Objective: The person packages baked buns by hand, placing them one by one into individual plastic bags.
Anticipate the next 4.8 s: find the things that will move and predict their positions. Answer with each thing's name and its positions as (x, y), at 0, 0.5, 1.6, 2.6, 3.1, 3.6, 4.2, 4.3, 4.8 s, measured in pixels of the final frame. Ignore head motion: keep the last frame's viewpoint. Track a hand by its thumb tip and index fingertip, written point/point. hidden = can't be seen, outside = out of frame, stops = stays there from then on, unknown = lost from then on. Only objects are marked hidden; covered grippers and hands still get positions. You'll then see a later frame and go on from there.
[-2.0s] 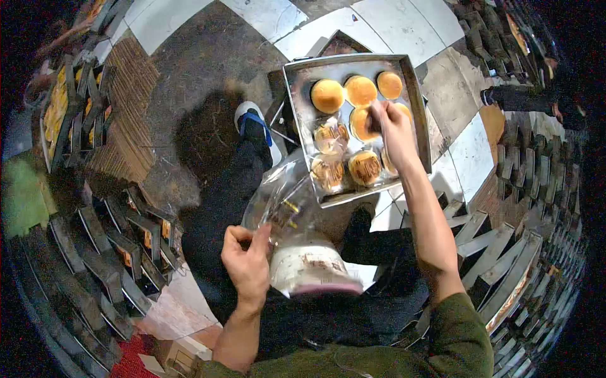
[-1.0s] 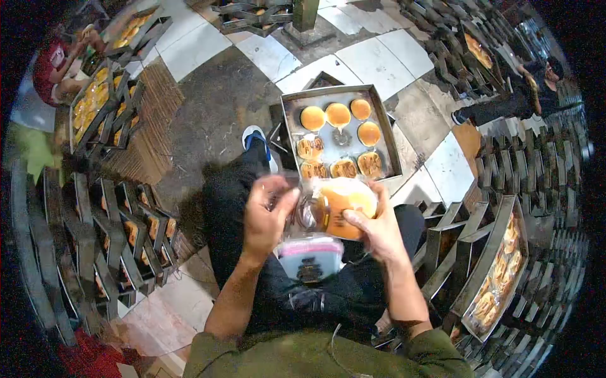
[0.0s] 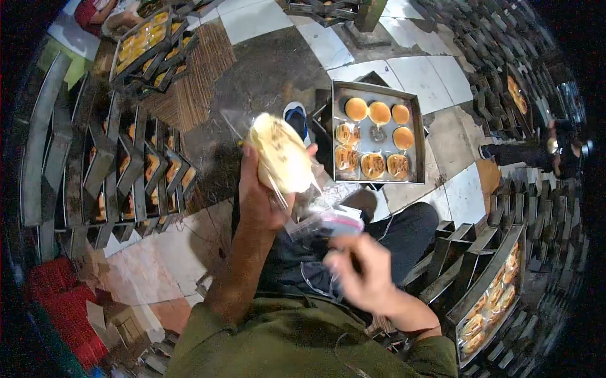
round golden bun: (281, 154) (299, 165) (289, 263) (391, 135) (391, 135) (391, 135) (381, 139) (381, 134) (379, 140)
clear printed plastic bag: (281, 159) (297, 170) (289, 258) (391, 135) (391, 135) (391, 135) (381, 139) (381, 134) (379, 140)
clear printed plastic bag: hidden hidden hidden hidden (320, 224) (354, 181) (348, 134) stops
left hand: (246, 144)/(279, 127) (254, 152)/(301, 137) (272, 243)/(263, 243) (241, 209)/(237, 191) (307, 212)/(300, 196) (327, 192)/(331, 189) (323, 132)/(322, 138) stops
right hand: (325, 261)/(333, 238) (335, 342)/(342, 327) (311, 244)/(313, 243) (349, 204)/(353, 194) (327, 237)/(326, 225) (399, 156)/(396, 160) (378, 141)/(387, 131) (381, 132)/(395, 126) (393, 130)/(405, 128)

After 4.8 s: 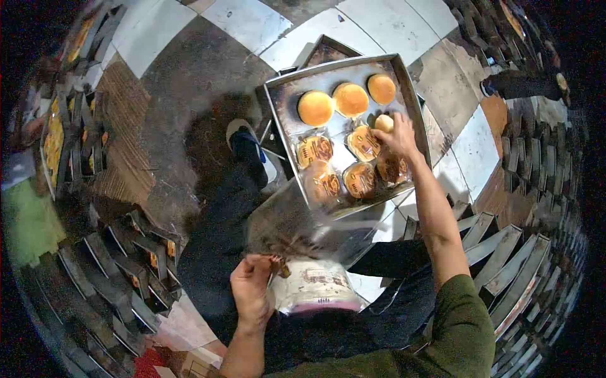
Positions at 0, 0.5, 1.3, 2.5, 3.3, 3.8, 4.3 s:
round golden bun: (385, 124) (360, 281) (278, 322) (291, 305) (310, 353) (270, 304) (395, 119)
clear printed plastic bag: (308, 230) (311, 222) (276, 242) (290, 274) (311, 335) (271, 297) (395, 119)
left hand: (261, 260)/(265, 262) (310, 336)/(295, 313) outside/(265, 361) outside outside (236, 371)/(245, 376) outside
right hand: (378, 127)/(394, 115) (351, 346)/(370, 297) outside (279, 369)/(273, 348) outside outside (391, 273)/(398, 267)

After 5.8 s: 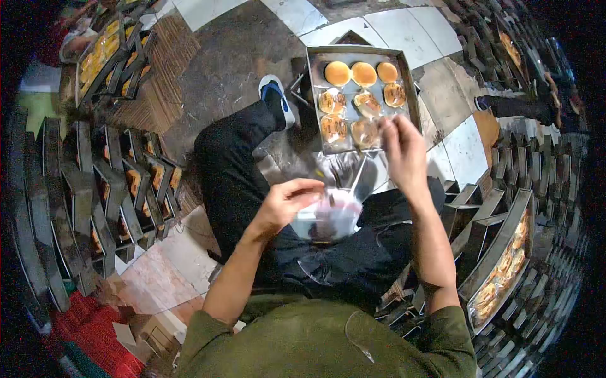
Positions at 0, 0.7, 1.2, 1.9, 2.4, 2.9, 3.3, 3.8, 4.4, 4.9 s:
round golden bun: (337, 73) (335, 75) (363, 58) (350, 193) (239, 172) (237, 197) (237, 202) (225, 233) (198, 190) (197, 226)
clear printed plastic bag: (341, 172) (287, 54) (318, 78) (346, 203) (249, 181) (246, 196) (248, 201) (243, 214) (213, 189) (220, 209)
left hand: (316, 196)/(321, 191) (270, 67)/(273, 74) (295, 82)/(296, 89) (355, 255)/(290, 167) (195, 156)/(220, 127) (175, 180)/(215, 143) (169, 180)/(222, 145) (154, 214)/(184, 155) (137, 177)/(185, 133) (142, 225)/(168, 162)
right hand: (383, 125)/(384, 132) (330, 65)/(338, 61) (382, 46)/(362, 47) (385, 291)/(362, 177) (317, 252)/(318, 235) (340, 337)/(342, 326) (310, 250)/(318, 236) (314, 261)/(313, 241) (312, 297)/(311, 283) (300, 263)/(310, 253)

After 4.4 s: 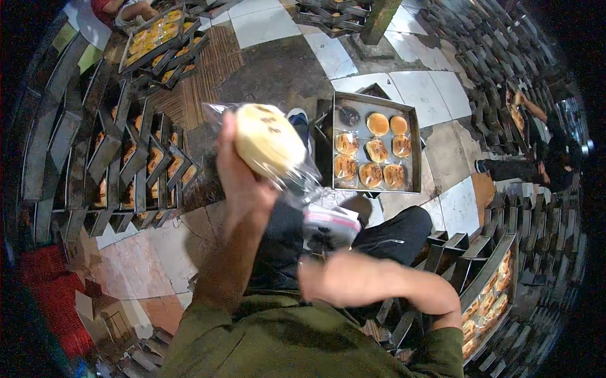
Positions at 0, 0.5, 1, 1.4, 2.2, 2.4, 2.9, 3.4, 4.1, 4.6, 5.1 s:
round golden bun: (270, 140) (280, 146) (281, 143) (271, 144) (280, 147) (280, 147) (314, 204) (293, 228) (281, 221) (347, 119) (356, 110)
clear printed plastic bag: (272, 149) (282, 156) (283, 153) (277, 157) (283, 158) (283, 159) (309, 197) (293, 224) (281, 221) (347, 119) (356, 110)
left hand: (222, 117)/(263, 107) (231, 137)/(258, 112) (226, 119)/(266, 110) (222, 123)/(254, 115) (220, 125)/(261, 115) (222, 124)/(260, 116) (306, 253)/(346, 269) (257, 190)/(254, 193) (244, 218)/(242, 227) (203, 197)/(213, 183) (294, 202)/(296, 193)
right hand: (316, 272)/(318, 258) (316, 232)/(327, 224) (321, 211)/(332, 202) (340, 266)/(344, 249) (326, 224)/(338, 212) (317, 238)/(330, 229) (311, 199)/(320, 167) (306, 196)/(304, 191) (310, 217)/(309, 224) (356, 118)/(378, 107) (316, 245)/(318, 233)

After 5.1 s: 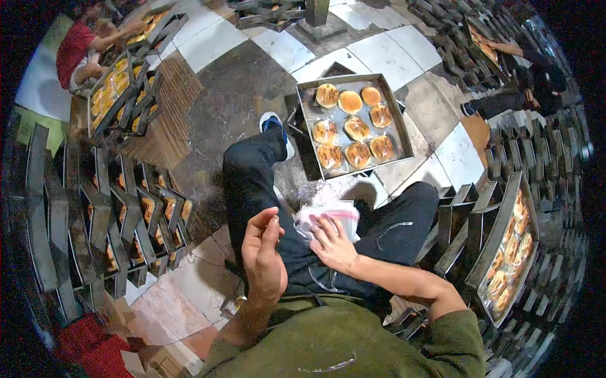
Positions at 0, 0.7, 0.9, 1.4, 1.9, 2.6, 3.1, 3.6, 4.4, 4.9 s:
round golden bun: (350, 102) (350, 102) (350, 102) (350, 102) (345, 98) (372, 142) (330, 215) (277, 165) (272, 159) (261, 159)
clear printed plastic bag: hidden (314, 219) (319, 217) (305, 159) (297, 122) (331, 156) (256, 196) (277, 170) (274, 158) (268, 165)
left hand: (272, 221)/(273, 210) (305, 189)/(302, 179) (312, 201)/(313, 186) (282, 136)/(282, 136) (275, 103)/(281, 106) (302, 125)/(283, 115) (199, 239)/(260, 150) (245, 179)/(281, 155) (242, 195)/(255, 150) (189, 188)/(241, 137)
right hand: (319, 246)/(316, 234) (319, 228)/(318, 221) (325, 207)/(323, 202) (342, 97)/(342, 104) (341, 96)/(356, 97) (375, 130)/(377, 125) (377, 357)/(365, 266) (305, 228)/(294, 200) (288, 214)/(278, 184) (314, 229)/(311, 214)

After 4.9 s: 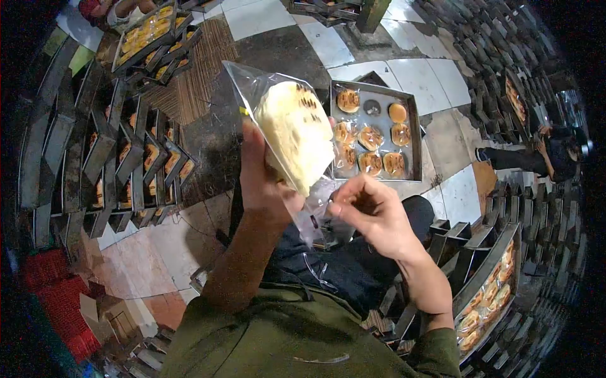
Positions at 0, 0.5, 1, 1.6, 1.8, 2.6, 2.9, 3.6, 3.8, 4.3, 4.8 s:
round golden bun: (294, 132) (261, 114) (278, 218) (294, 228) (298, 250) (377, 102) (388, 101) (388, 101) (388, 101) (371, 99) (370, 104)
clear printed plastic bag: (291, 144) (262, 126) (280, 211) (294, 230) (298, 247) (377, 102) (386, 102) (386, 102) (386, 102) (371, 99) (370, 104)
clear printed plastic bag: hidden hidden hidden hidden hidden hidden hidden (348, 159) (349, 129) (332, 104) (341, 104)
left hand: (229, 128)/(293, 100) (220, 105)/(281, 95) (236, 189)/(235, 185) (276, 231)/(267, 223) (283, 213)/(276, 213) (204, 179)/(215, 167) (265, 186)/(269, 176) (328, 172)/(330, 172) (326, 125)/(314, 131) (307, 102)/(307, 106) (318, 99)/(319, 105)
right hand: (335, 211)/(336, 196) (352, 290)/(352, 262) (294, 183)/(290, 186) (322, 220)/(327, 221) (316, 203)/(325, 212) (382, 110)/(405, 107) (316, 222)/(315, 211) (390, 137)/(395, 139) (388, 110)/(394, 118) (369, 98)/(376, 92) (386, 106)/(394, 108)

